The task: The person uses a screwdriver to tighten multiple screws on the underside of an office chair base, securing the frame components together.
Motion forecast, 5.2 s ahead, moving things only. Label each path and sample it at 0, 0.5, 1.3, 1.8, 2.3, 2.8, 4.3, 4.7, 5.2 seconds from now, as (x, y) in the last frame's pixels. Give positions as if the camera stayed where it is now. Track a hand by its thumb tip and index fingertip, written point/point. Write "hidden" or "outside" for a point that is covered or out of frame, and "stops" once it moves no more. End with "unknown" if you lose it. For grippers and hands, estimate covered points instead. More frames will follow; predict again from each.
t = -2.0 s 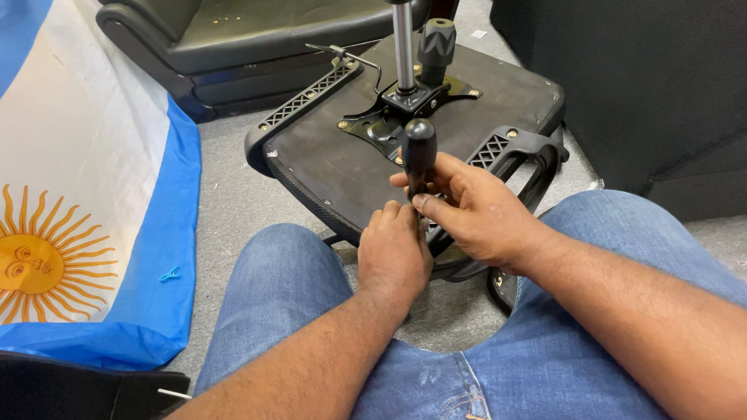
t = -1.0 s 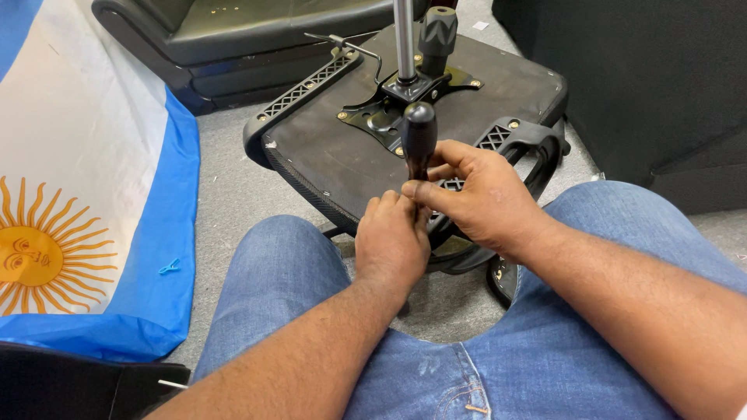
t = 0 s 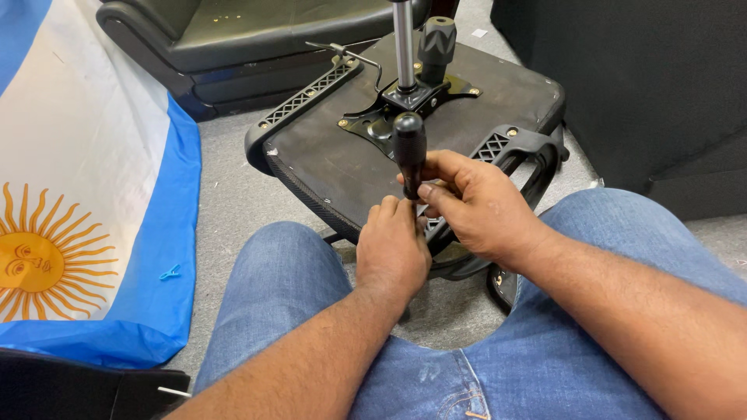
black-handled screwdriver: (410, 154) (425, 151) (424, 153) (415, 154) (414, 147) (422, 150) (419, 139) (410, 144) (411, 144)
right hand: (417, 191)/(402, 167) (418, 195)/(420, 177) (414, 195)/(404, 164) (417, 194)/(398, 168) (417, 189)/(410, 165) (417, 196)/(419, 173) (420, 186)/(412, 160) (416, 189)/(406, 159) (416, 185)/(409, 166)

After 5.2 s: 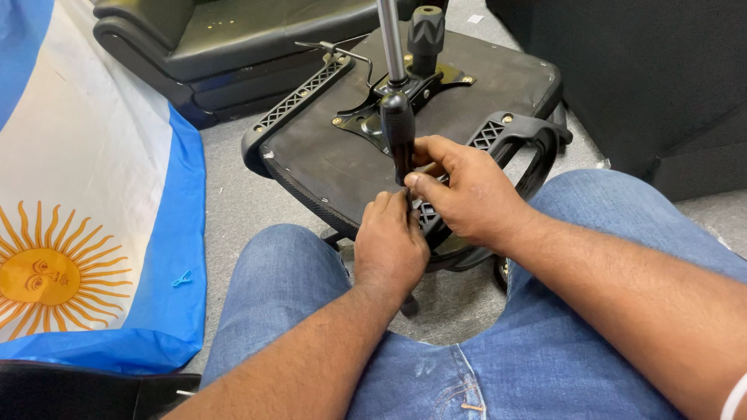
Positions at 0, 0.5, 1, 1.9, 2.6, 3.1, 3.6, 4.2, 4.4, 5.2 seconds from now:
black-handled screwdriver: (399, 138) (389, 143) (368, 151) (389, 147) (387, 149) (399, 153) (412, 140) (423, 128) (390, 135) (410, 130)
left hand: (416, 213)/(410, 206) (412, 222)/(409, 203) (414, 220)/(408, 209) (422, 230)/(412, 216) (422, 224)/(412, 210) (425, 218)/(412, 209) (411, 217)/(405, 203) stops
right hand: (406, 179)/(399, 160) (402, 192)/(389, 158) (409, 186)/(389, 146) (401, 184)/(398, 152) (405, 189)/(398, 154) (410, 195)/(407, 167) (402, 186)/(400, 163) (405, 182)/(405, 149) (405, 176)/(385, 147) (405, 174)/(399, 150)

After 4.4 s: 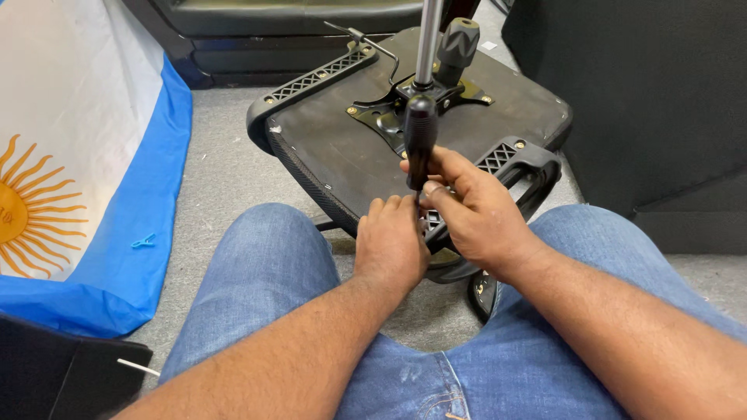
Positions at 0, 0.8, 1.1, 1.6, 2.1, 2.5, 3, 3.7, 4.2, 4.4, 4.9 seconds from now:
black-handled screwdriver: (419, 142) (440, 142) (438, 152) (441, 149) (434, 146) (432, 144) (436, 156) (433, 155) (445, 148) (431, 149) (439, 155)
left hand: (418, 226)/(416, 207) (421, 227)/(418, 214) (422, 228)/(416, 215) (425, 228)/(416, 214) (424, 224)/(418, 212) (426, 222)/(418, 207) (422, 223)/(419, 212) (431, 221)/(421, 214) stops
right hand: (427, 186)/(412, 154) (427, 184)/(424, 160) (428, 194)/(431, 181) (422, 194)/(428, 168) (424, 194)/(431, 162) (424, 194)/(430, 167) (423, 198)/(426, 171) (432, 195)/(431, 171) (433, 191)/(440, 170) (435, 190)/(423, 156) (424, 196)/(430, 177)

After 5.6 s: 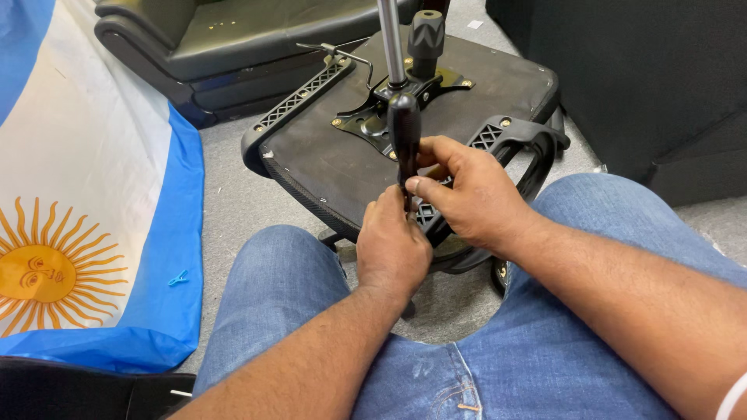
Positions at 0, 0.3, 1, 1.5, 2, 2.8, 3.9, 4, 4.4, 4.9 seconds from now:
black-handled screwdriver: (405, 140) (410, 137) (421, 125) (452, 113) (445, 114) (435, 117) (430, 110) (446, 106) (505, 86) (464, 101)
black office chair: (398, 133) (398, 133) (398, 133) (391, 135) (393, 136) (390, 140) (398, 135) (396, 135) (398, 140) (385, 143)
left hand: (412, 219)/(404, 197) (414, 213)/(408, 199) (376, 220)/(369, 203) (400, 229)/(374, 204) (365, 236)/(371, 215) (373, 236)/(363, 214) (394, 241)/(382, 208) (387, 245)/(379, 206) (350, 253)/(340, 207) (426, 239)/(420, 197)
right hand: (408, 183)/(401, 160) (411, 179)/(407, 155) (416, 162)/(407, 149) (438, 149)/(436, 133) (430, 149)/(428, 130) (420, 150)/(418, 130) (420, 146)/(438, 129) (433, 138)/(443, 118) (484, 118)/(491, 89) (451, 137)/(448, 110)

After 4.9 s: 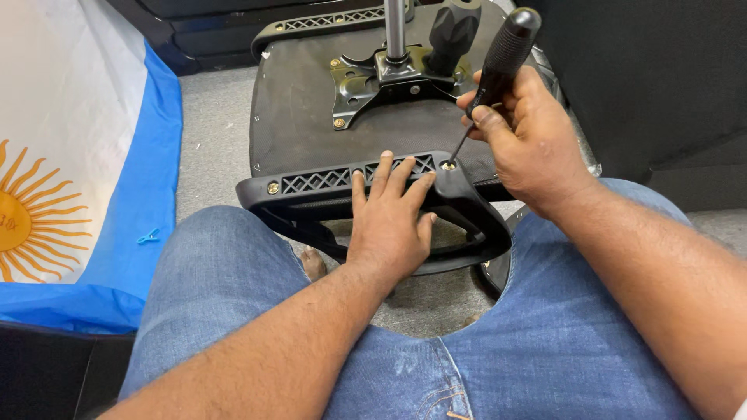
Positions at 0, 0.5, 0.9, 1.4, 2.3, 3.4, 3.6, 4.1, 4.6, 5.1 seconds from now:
black-handled screwdriver: (496, 71) (498, 83) (512, 66) (477, 63) (468, 67) (478, 70) (476, 74) (474, 71) (459, 86) (491, 74)
left hand: (430, 219)/(430, 174) (443, 220)/(439, 174) (462, 152)/(453, 147) (459, 161)/(452, 149) (465, 151)/(458, 146) (472, 163)/(454, 156) (468, 163)/(455, 151) (465, 164)/(456, 153) (460, 167)/(451, 152) (467, 170)/(456, 152)
right hand: (475, 110)/(476, 80) (451, 125)/(477, 107) (477, 102)/(481, 83) (470, 97)/(471, 64) (469, 109)/(478, 83) (470, 110)/(478, 83) (469, 119)/(462, 84) (470, 119)/(464, 107) (456, 138)/(467, 127) (465, 124)/(479, 96)

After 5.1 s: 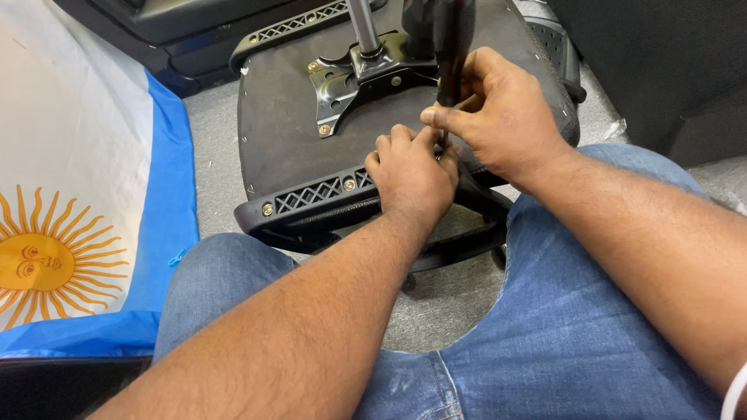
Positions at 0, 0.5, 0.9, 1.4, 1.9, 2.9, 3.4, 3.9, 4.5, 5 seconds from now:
black-handled screwdriver: (451, 56) (482, 49) (437, 69) (456, 63) (440, 56) (468, 65) (455, 60) (468, 60) (462, 64) (444, 68)
left hand: (450, 159)/(437, 141) (457, 150)/(442, 145) (452, 158)/(437, 149) (453, 162)/(444, 154) (456, 165)/(449, 158) (459, 163)/(449, 156) (457, 164)/(445, 153) (433, 166)/(433, 141) (437, 166)/(443, 160) (439, 167)/(443, 159)
right hand: (431, 115)/(444, 82) (441, 78)/(463, 42) (428, 102)/(444, 58) (430, 85)/outside (418, 76)/outside (429, 67)/outside (441, 73)/(454, 37) (463, 73)/outside (457, 78)/outside (442, 88)/outside

